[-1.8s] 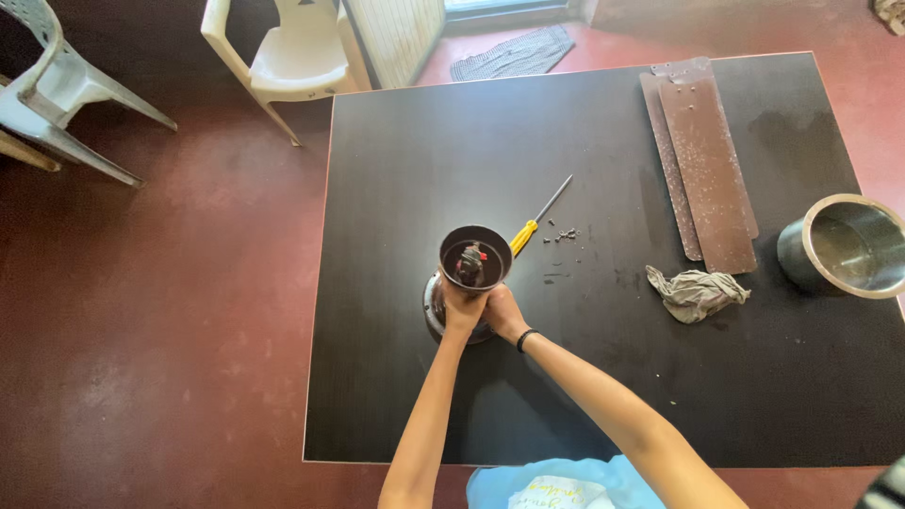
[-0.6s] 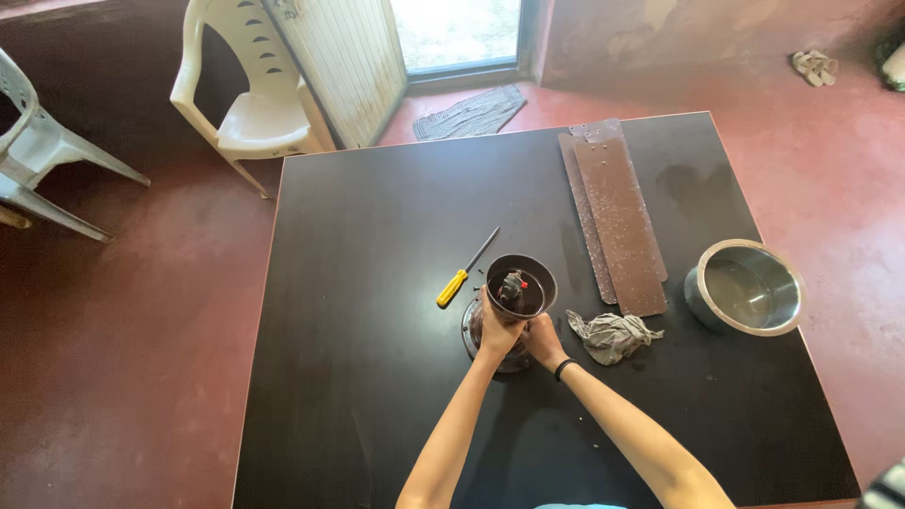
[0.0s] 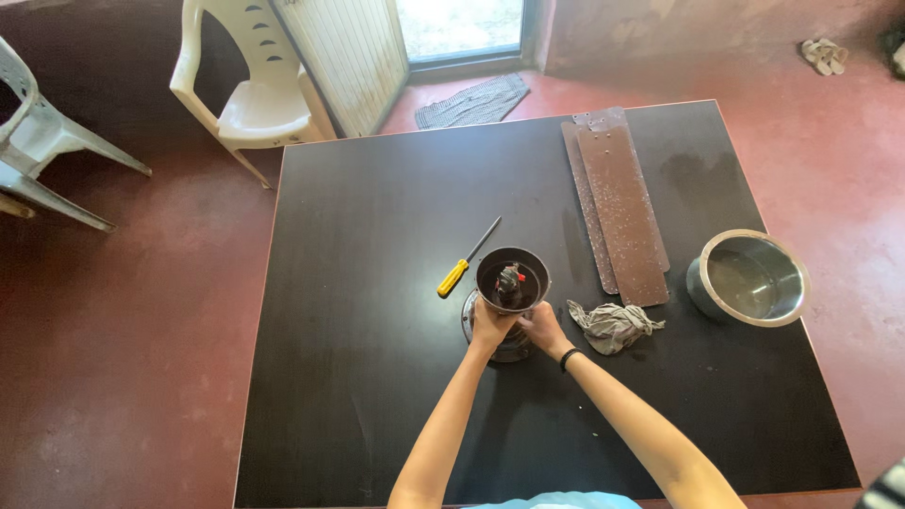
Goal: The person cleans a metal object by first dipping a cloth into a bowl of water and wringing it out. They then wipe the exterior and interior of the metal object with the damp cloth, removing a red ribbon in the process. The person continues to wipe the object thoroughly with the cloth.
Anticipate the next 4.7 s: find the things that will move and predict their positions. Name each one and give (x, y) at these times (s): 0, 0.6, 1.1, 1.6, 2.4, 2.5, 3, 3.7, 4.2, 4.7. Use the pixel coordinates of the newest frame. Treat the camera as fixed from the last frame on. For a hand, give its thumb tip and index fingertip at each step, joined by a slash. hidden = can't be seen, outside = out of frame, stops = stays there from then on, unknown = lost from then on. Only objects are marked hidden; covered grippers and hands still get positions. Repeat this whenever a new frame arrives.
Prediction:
grey cloth rag: (614, 327) (614, 327) (614, 327) (614, 327) (601, 322) (604, 324) (615, 331) (670, 321) (688, 308) (736, 292)
left hand: (526, 307)/(515, 289) (530, 308)/(517, 283) (523, 314)/(487, 280) (547, 333)/(540, 326) (562, 324)/(551, 308) (564, 325)/(553, 308) (587, 316)/(583, 311) (631, 316)/(639, 320) (646, 298)/(652, 302) (707, 295)/(697, 295)
right hand: (515, 315)/(520, 313) (536, 299)/(533, 276) (538, 309)/(541, 280) (572, 320)/(576, 289) (612, 335)/(599, 315) (614, 334)/(610, 321) (631, 322)/(630, 318) (694, 307)/(686, 292) (696, 306)/(686, 286) (748, 281)/(734, 265)

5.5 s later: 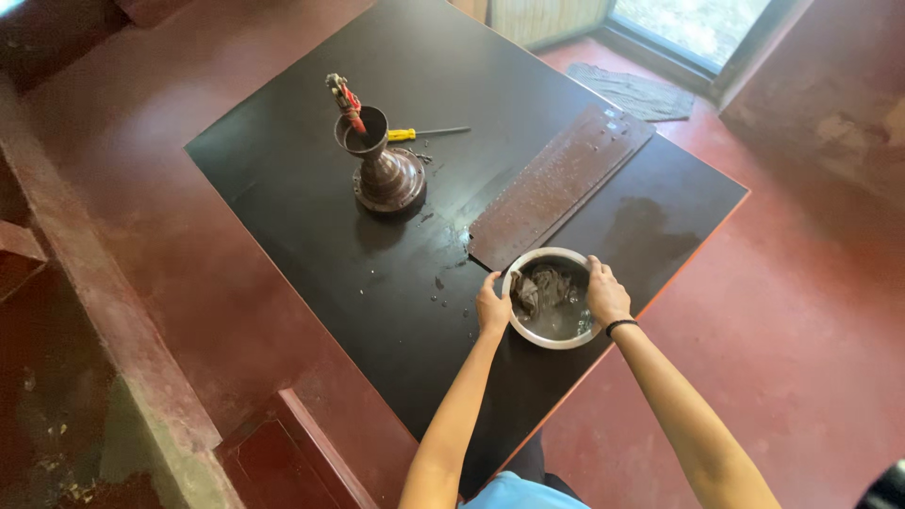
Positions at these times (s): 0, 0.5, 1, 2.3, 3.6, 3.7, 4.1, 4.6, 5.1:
grey cloth rag: (542, 291) (542, 291) (542, 291) (443, 274) (445, 280) (443, 278) (444, 276) (439, 266) (435, 267)
steel bowl: (553, 298) (534, 283) (470, 275) (446, 275) stops
left hand: (505, 292)/(498, 274) (488, 279)/(467, 263) (425, 279)/(407, 273) (450, 294)/(421, 269) (465, 303)/(438, 275) (474, 301)/(444, 280) (461, 296)/(433, 268) (454, 271)/(433, 262) (420, 270)/(410, 266)
right hand: (596, 284)/(592, 256) (570, 257)/(555, 234) (496, 243)/(479, 223) (456, 278)/(430, 264) (457, 275)/(444, 274) (456, 277)/(445, 275) (456, 277)/(444, 270) (452, 252)/(441, 248) (458, 270)/(435, 250)

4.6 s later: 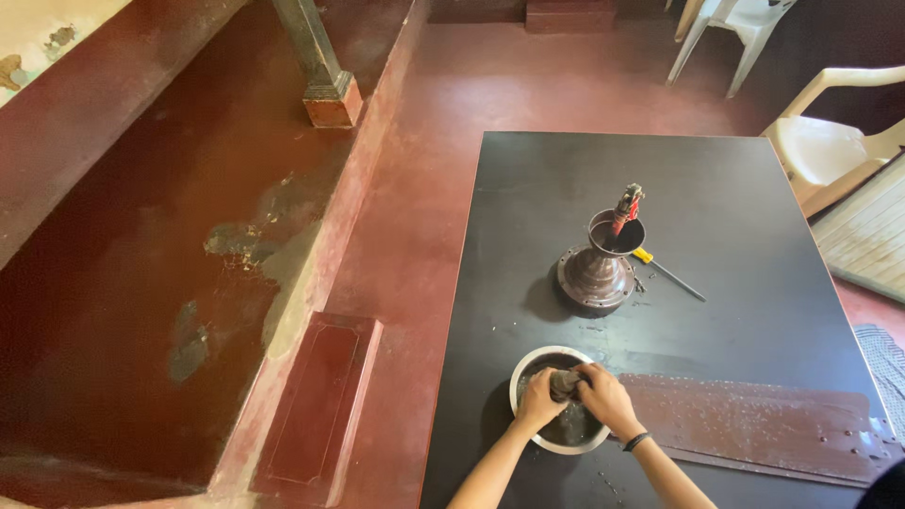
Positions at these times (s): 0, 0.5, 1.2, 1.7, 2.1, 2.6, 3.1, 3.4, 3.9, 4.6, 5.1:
left hand: (571, 397)/(561, 373) (546, 368)/(541, 356) (543, 369)/(553, 350) (557, 374)/(557, 360) (563, 364)/(561, 365) (568, 367)/(575, 365) (563, 367)/(567, 366) (568, 365)/(558, 360) (573, 362)/(576, 346) (558, 356)/(550, 354) (568, 362)/(562, 354)
right hand: (585, 383)/(578, 370) (574, 401)/(572, 365) (579, 387)/(579, 361) (566, 374)/(570, 357) (552, 394)/(558, 380) (541, 400)/(545, 404) (541, 406)/(557, 409) (543, 403)/(561, 394) (549, 393)/(552, 407) (547, 408)/(561, 411) (551, 402)/(556, 408)

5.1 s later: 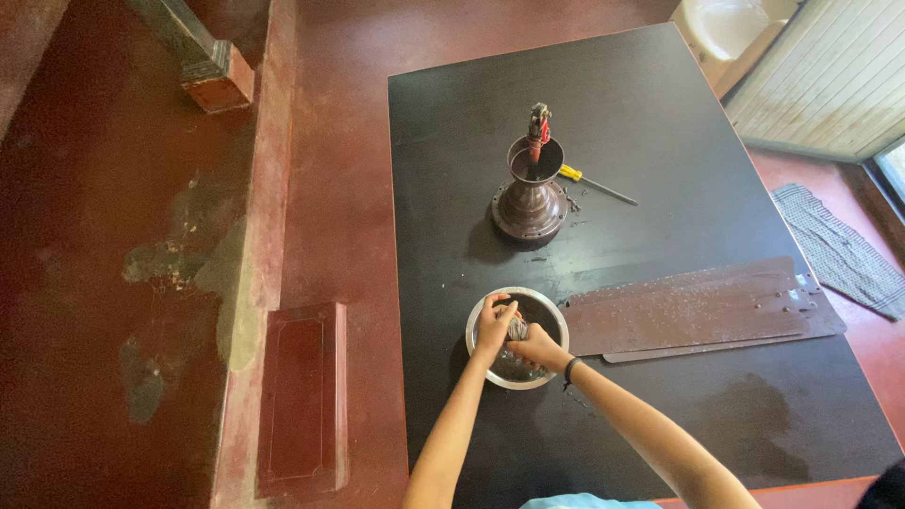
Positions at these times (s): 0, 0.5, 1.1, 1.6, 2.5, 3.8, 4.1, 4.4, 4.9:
left hand: (515, 304)/(509, 298) (521, 300)/(524, 292) (510, 296)/(503, 299) (503, 300)/(500, 301) (514, 300)/(520, 299) (517, 291)/(522, 287) (515, 291)/(527, 291) (523, 299)/(529, 305) (504, 295)/(514, 298)
right hand: (508, 346)/(514, 350) (505, 347)/(509, 351) (502, 350)/(516, 356) (505, 350)/(520, 332) (505, 354)/(513, 355) (513, 342)/(521, 348) (515, 341)/(515, 351) (509, 357)/(520, 361) (500, 356)/(509, 350)

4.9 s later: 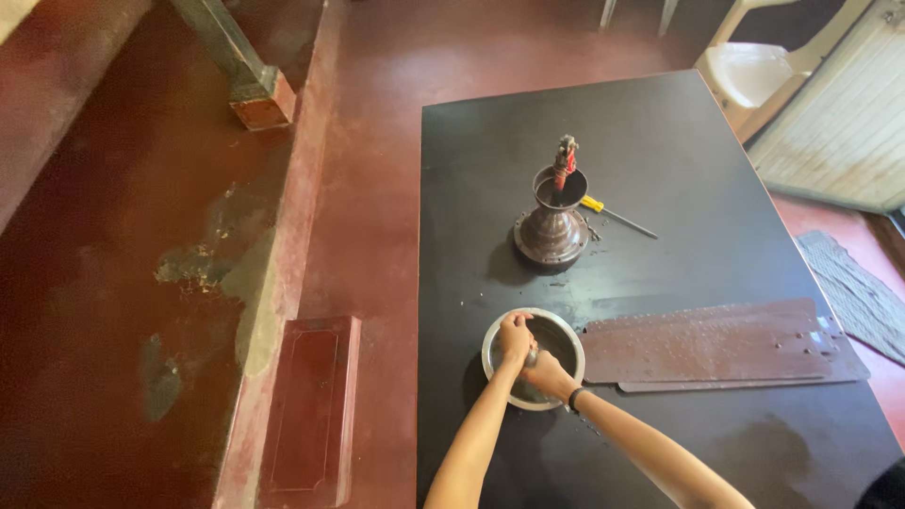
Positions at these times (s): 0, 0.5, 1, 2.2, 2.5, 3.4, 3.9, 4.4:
grey cloth rag: (532, 356) (527, 352) (533, 347) (528, 351) (524, 352) (548, 332) (537, 340) (526, 356)
left hand: (523, 309)/(532, 313) (509, 308)/(519, 310) (512, 309)/(516, 311) (518, 299)/(530, 305) (508, 303)/(519, 306) (500, 319)/(498, 313) (526, 329)/(526, 323) (533, 336)/(532, 332)
right hand: (514, 369)/(523, 364) (526, 364)/(539, 344) (551, 327)/(536, 336) (523, 363)/(535, 358) (520, 361)/(531, 354) (547, 354)/(563, 332) (526, 352)/(553, 338) (538, 356)/(548, 347)

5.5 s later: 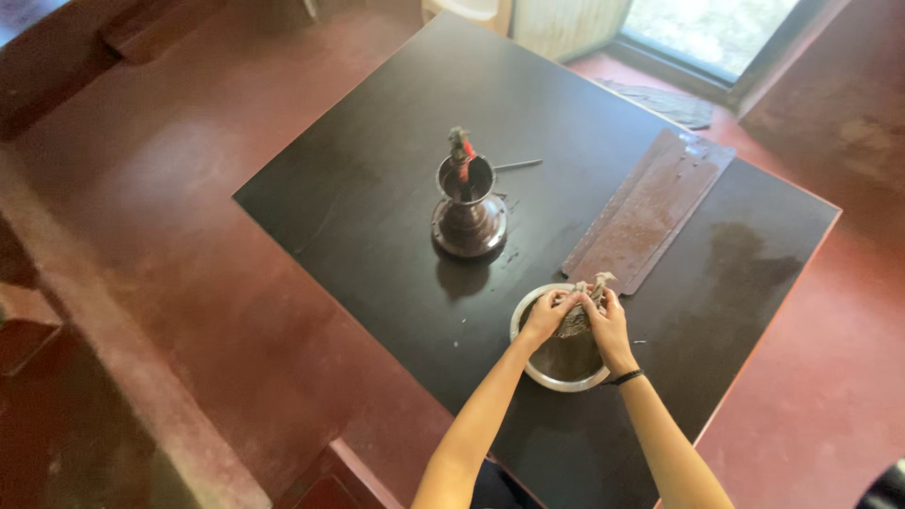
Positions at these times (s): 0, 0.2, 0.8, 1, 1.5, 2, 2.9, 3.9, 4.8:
grey cloth rag: (580, 305) (589, 298) (574, 266) (553, 247) (521, 229) (516, 209) (495, 133) (483, 128) (482, 120)
left hand: (575, 298)/(570, 299) (575, 278)/(574, 286) (565, 240)/(563, 253) (546, 221)/(546, 227) (515, 211)/(518, 212) (493, 183)/(494, 179) (506, 184)/(508, 180) (495, 174)/(502, 167) (498, 166)/(504, 154)
right hand: (584, 298)/(587, 290) (598, 279)/(610, 275) (585, 259)/(599, 246) (553, 246)/(569, 227) (528, 221)/(543, 211) (538, 207)/(545, 208) (499, 118)/(506, 129) (478, 120)/(488, 119) (470, 123)/(489, 101)

